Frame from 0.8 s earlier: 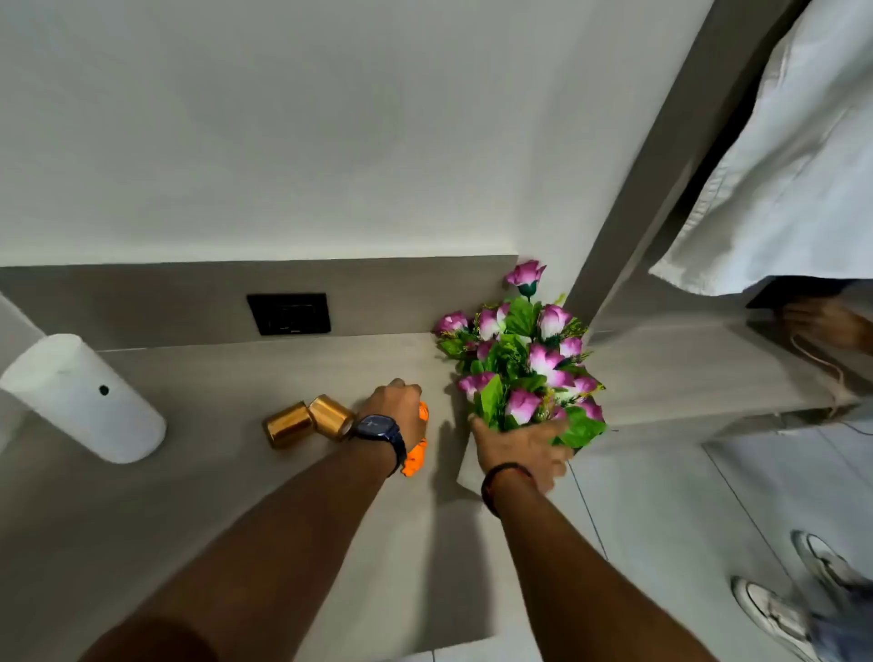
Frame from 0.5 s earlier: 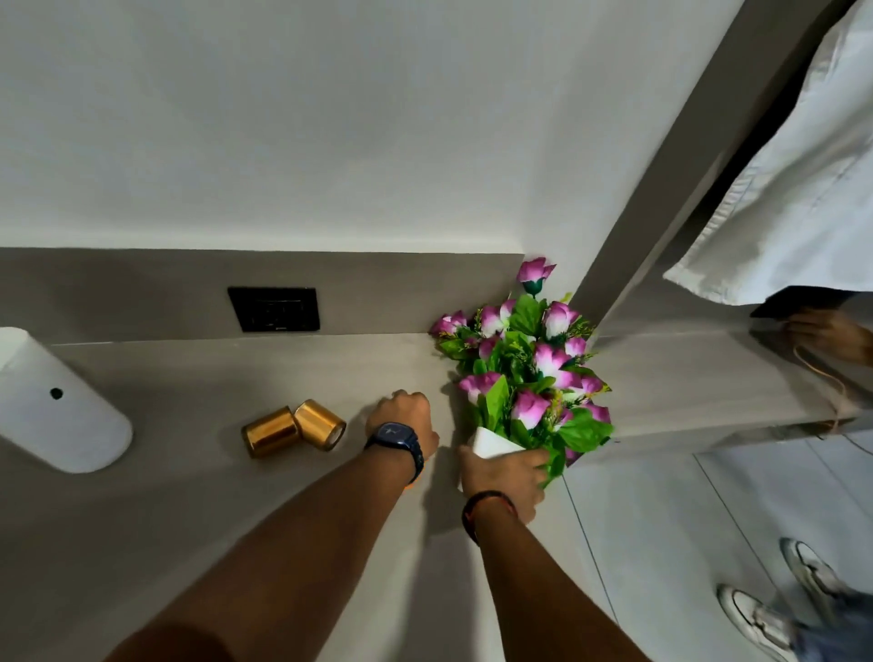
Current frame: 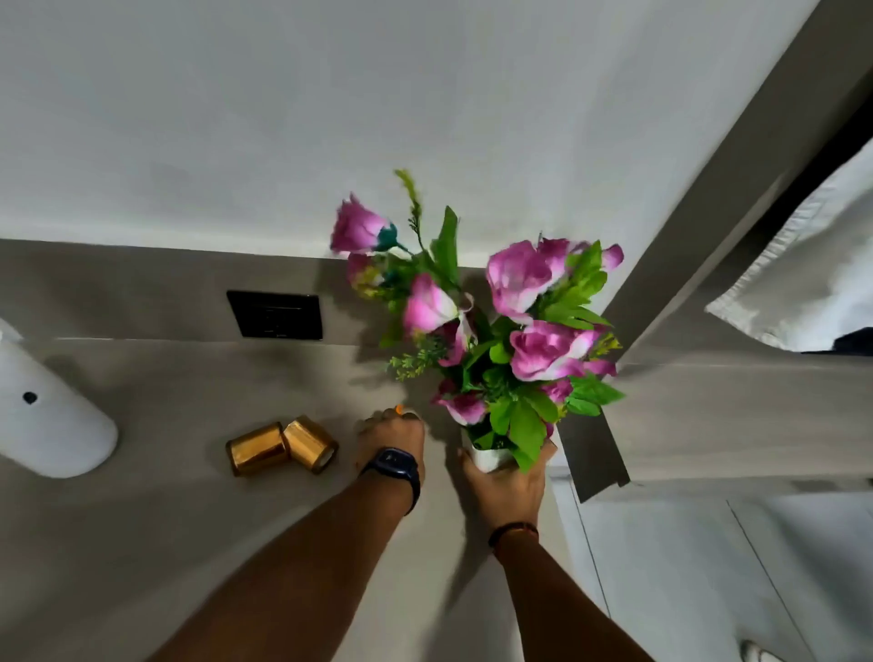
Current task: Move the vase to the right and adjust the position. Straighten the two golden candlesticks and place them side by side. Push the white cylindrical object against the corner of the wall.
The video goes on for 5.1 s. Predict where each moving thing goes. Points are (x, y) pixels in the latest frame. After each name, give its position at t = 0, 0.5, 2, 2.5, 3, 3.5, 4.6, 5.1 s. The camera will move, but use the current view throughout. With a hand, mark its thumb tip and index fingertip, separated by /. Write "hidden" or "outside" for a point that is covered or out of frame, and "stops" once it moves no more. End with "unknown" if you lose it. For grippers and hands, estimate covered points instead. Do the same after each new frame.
white vase with pink flowers: (494, 355) (503, 334) (524, 344) stops
small orange animal ornament: (401, 412) (429, 432) (422, 430) stops
golden candle holder: (258, 449) (258, 449) (272, 443) (256, 426) stops
golden candle holder: (310, 444) (310, 444) (308, 434) (333, 423) stops
white cylindrical device: (41, 412) (41, 412) (41, 412) (41, 412) (41, 412) (35, 394) outside (3, 316)
left hand: (395, 439)/(396, 422) (443, 419)/(434, 404) (269, 458)/(259, 428) (278, 441)/(255, 414) (199, 441)/(161, 421) (106, 449)/outside (53, 340)/outside (114, 385)/(36, 366)
right hand: (459, 453)/(517, 430) (458, 428)/(491, 413) (293, 453)/(314, 420) (308, 438)/(338, 410) (221, 441)/(274, 389) (134, 535)/(172, 463) (118, 509)/(148, 440) (129, 519)/(155, 453)

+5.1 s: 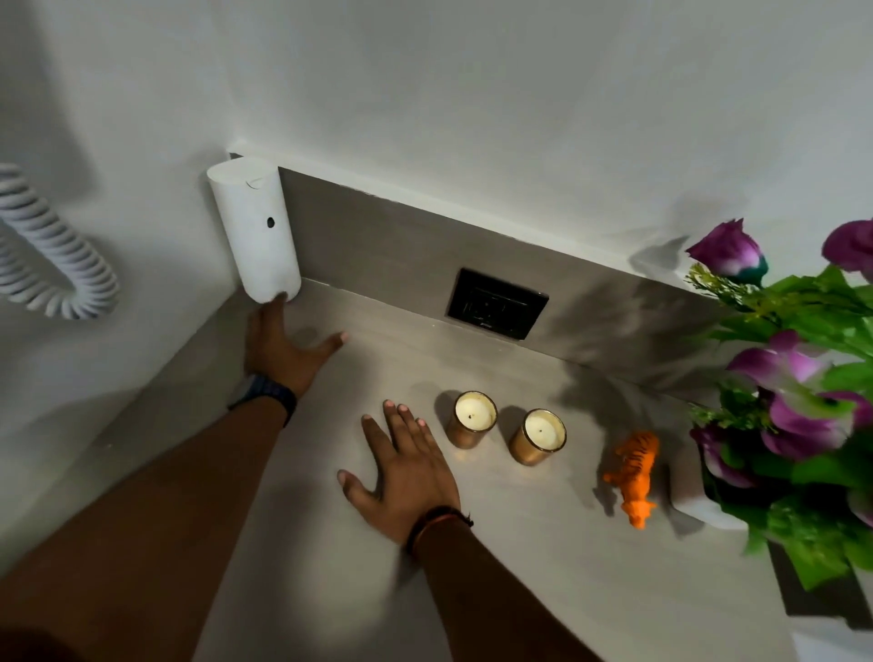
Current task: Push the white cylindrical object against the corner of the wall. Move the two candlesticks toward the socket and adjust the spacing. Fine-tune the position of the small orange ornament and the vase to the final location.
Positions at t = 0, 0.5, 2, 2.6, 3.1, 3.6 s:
white vase with pink flowers: (784, 430) (784, 430) (784, 430) (784, 430) (797, 407) (777, 372)
small orange animal ornament: (636, 478) (636, 478) (636, 478) (636, 478) (641, 456) (630, 419)
golden candle holder: (471, 419) (471, 419) (436, 330) (445, 333) stops
golden candle holder: (537, 437) (537, 437) (532, 357) stops
left hand: (346, 332)/(283, 295) (501, 470)/(460, 398) (471, 381)/(420, 321) (673, 461)/(611, 421) (660, 477)/(626, 473) (648, 435)/(624, 439)
right hand: (342, 469)/(366, 409) (510, 474)/(577, 453) (512, 364)/(568, 350) (693, 519)/(714, 561) (683, 495)/(729, 489) (676, 467)/(711, 462)

